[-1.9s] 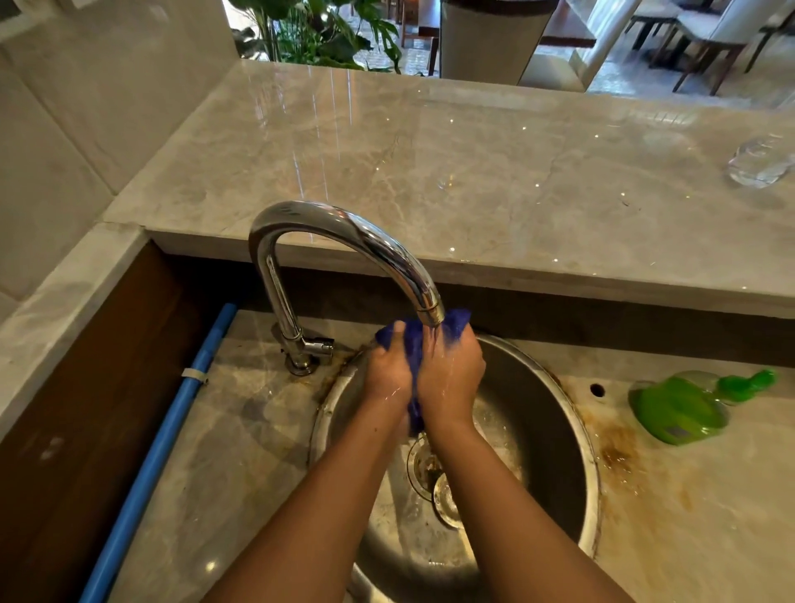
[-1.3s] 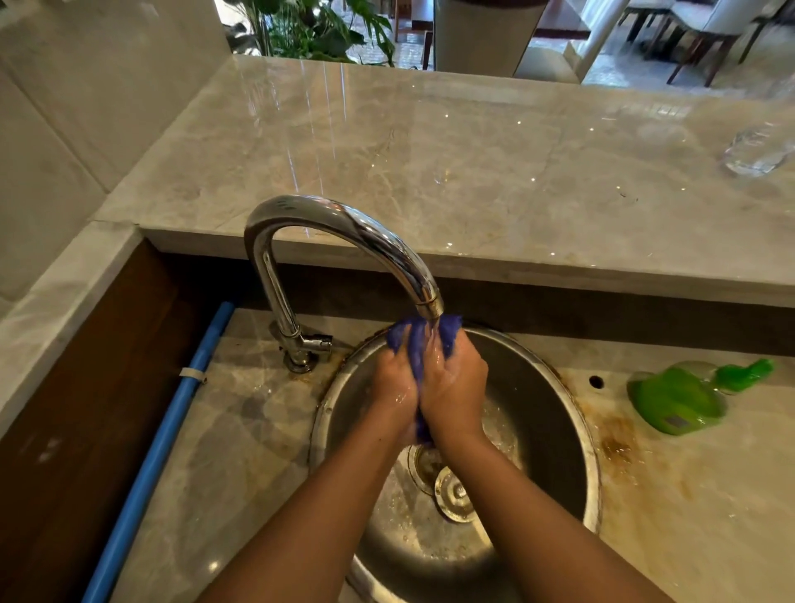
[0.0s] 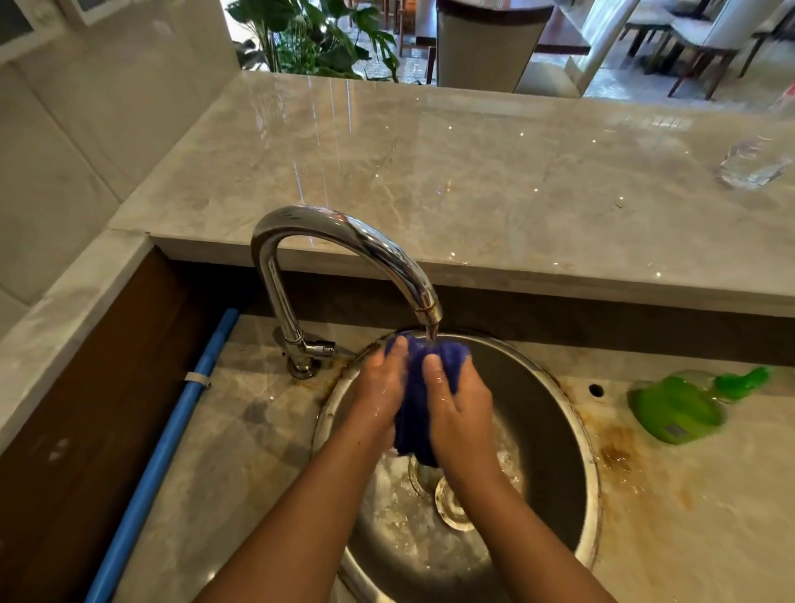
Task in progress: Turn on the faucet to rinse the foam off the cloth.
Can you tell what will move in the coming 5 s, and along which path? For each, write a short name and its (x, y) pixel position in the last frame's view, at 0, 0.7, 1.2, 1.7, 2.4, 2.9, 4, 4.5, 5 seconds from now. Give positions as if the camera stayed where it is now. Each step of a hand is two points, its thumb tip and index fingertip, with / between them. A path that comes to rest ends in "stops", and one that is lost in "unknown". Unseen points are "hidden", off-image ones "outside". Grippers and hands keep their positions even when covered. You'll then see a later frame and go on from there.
left hand: (402, 336)/(417, 347) (387, 338)/(405, 345) (413, 358)/(428, 364) (415, 362)/(436, 378) (402, 356)/(401, 344) (405, 356)/(414, 365) (413, 366)/(415, 364) (428, 392)/(423, 385) (438, 363)/(443, 367)
right hand: (426, 354)/(417, 369) (424, 343)/(411, 356) (431, 358)/(421, 372) (421, 340)/(414, 367) (446, 369)/(432, 364) (442, 360)/(444, 347) (446, 358)/(440, 360) (433, 351)/(416, 362) (439, 329)/(426, 343)

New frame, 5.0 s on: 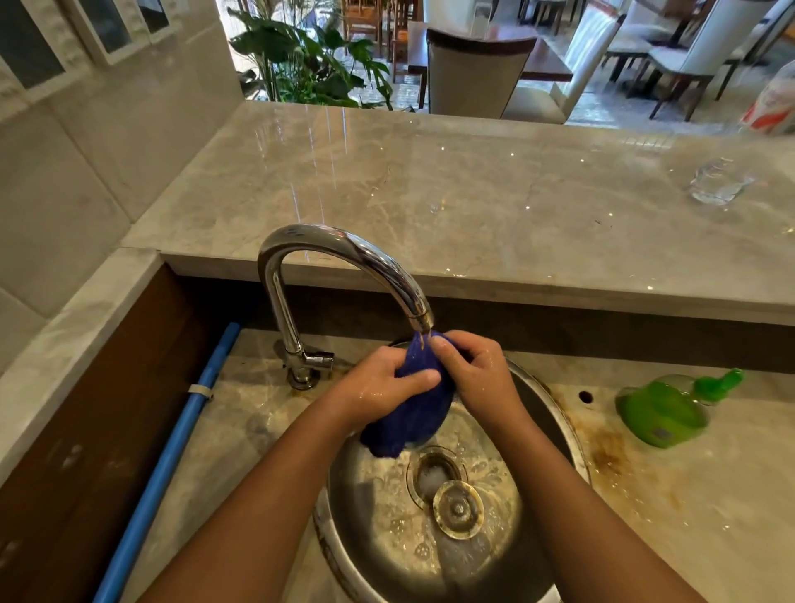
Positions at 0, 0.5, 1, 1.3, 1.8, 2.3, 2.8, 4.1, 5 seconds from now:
blue cloth: (416, 400) (423, 400) (411, 400) (401, 389) (409, 394) (419, 384) (428, 368) (419, 398) (412, 398)
left hand: (433, 370)/(439, 374) (406, 362)/(414, 351) (390, 360)/(396, 356) (393, 351)/(399, 348) (395, 354)/(399, 336) (415, 361)/(418, 343) (401, 361)/(420, 376) (405, 375)/(410, 381) (389, 352)/(393, 349)
right hand: (434, 339)/(422, 352) (485, 348)/(419, 360) (437, 363)/(426, 365) (404, 355)/(411, 330) (422, 373)/(400, 379) (428, 367)/(424, 357) (403, 354)/(403, 377) (447, 352)/(446, 344) (432, 358)/(427, 351)

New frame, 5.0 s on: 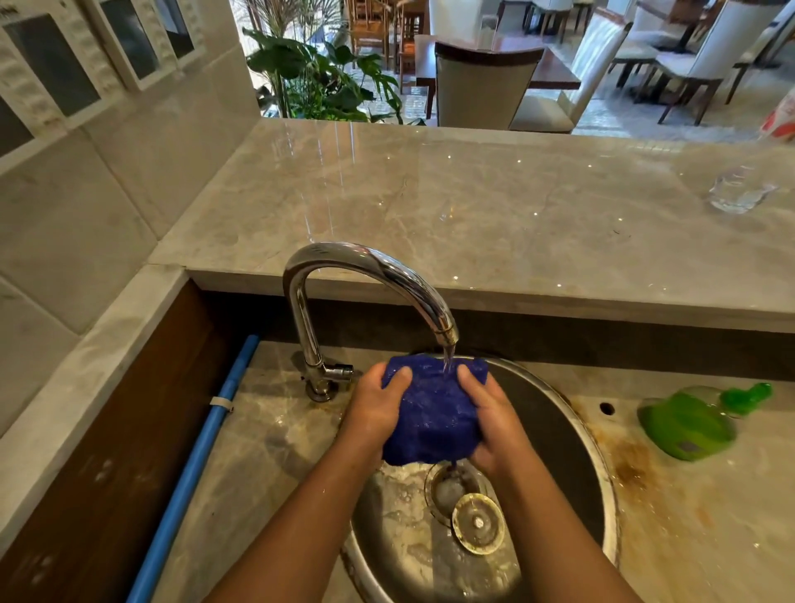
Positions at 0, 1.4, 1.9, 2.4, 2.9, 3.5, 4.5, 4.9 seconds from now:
blue cloth: (432, 410) (433, 411) (437, 416) (429, 388) (433, 415) (434, 403) (450, 408) (429, 417)
left hand: (409, 364)/(413, 360) (422, 381)/(424, 366) (430, 389)/(441, 382) (429, 381)/(450, 383) (431, 380)/(438, 366) (410, 364)/(417, 362) (392, 434)/(401, 430) unknown
right hand: (452, 370)/(446, 363) (459, 361)/(447, 375) (450, 345)/(442, 367) (430, 359)/(431, 375) (456, 386)/(422, 394) (454, 360)/(459, 353) (475, 366)/(437, 370) unknown

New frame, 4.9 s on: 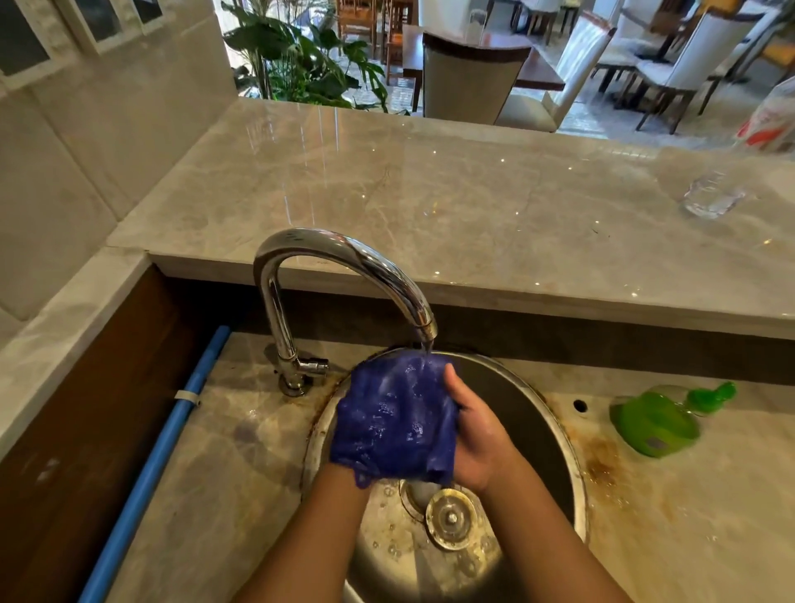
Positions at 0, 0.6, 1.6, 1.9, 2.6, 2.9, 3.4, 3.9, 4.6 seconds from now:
blue cloth: (405, 413) (377, 425) (398, 413) (404, 412) (413, 417) (409, 410) (413, 405) (417, 388) (430, 387)

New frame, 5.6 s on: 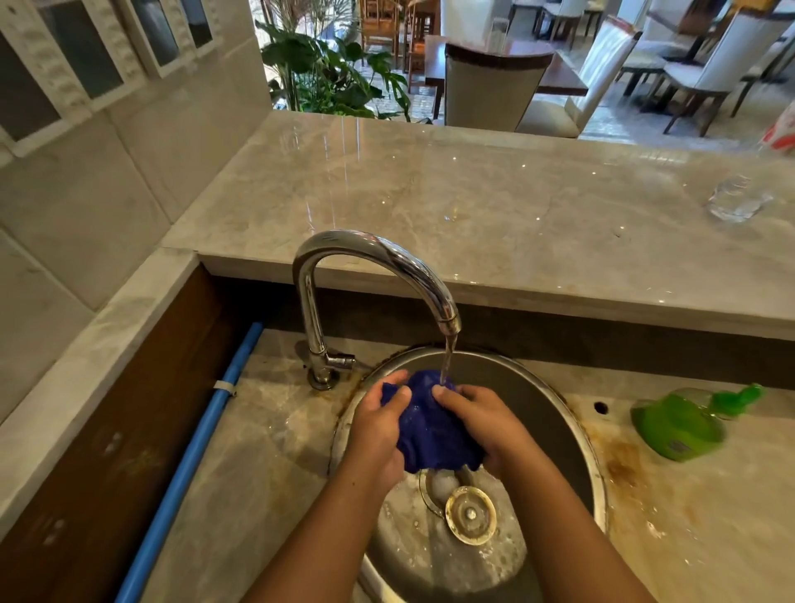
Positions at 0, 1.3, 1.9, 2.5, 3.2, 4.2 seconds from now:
blue cloth: (431, 423) (435, 394) (438, 402) (441, 407) (436, 399) (433, 403)
left hand: (410, 392)/(409, 372) (428, 352)/(434, 352) (435, 347)/(443, 344) (412, 380)/(417, 376) (431, 366)/(428, 354) (429, 352)/(459, 365)
right hand: (428, 389)/(429, 395) (463, 384)/(461, 383) (459, 371)/(409, 377) (472, 345)/(456, 353) (455, 347)/(446, 366) (435, 349)/(424, 370)

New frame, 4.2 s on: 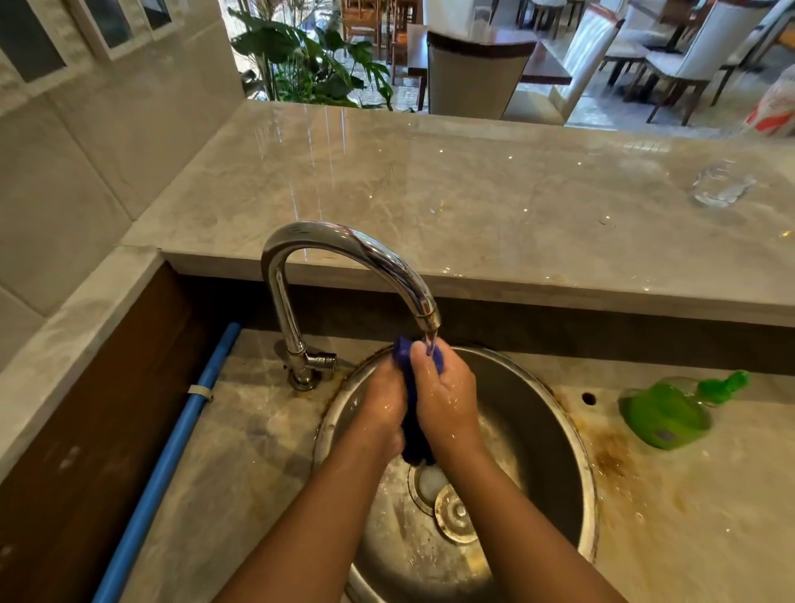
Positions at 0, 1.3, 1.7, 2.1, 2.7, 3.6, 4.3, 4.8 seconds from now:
blue cloth: (412, 400) (402, 367) (420, 361) (418, 338) (414, 363) (402, 394) (406, 379) (425, 399)
left hand: (408, 348)/(440, 360) (399, 338)/(392, 312) (418, 337)/(415, 309) (413, 331)/(416, 316) (405, 327)/(407, 313) (380, 341)/(394, 348) (373, 327)/(386, 337) (416, 356)/(404, 346)
right hand: (414, 344)/(403, 366) (413, 346)/(366, 377) (412, 351)/(385, 369) (406, 343)/(411, 370) (416, 349)/(397, 346) (406, 349)/(403, 359) (422, 331)/(420, 349) (461, 346)/(454, 355)

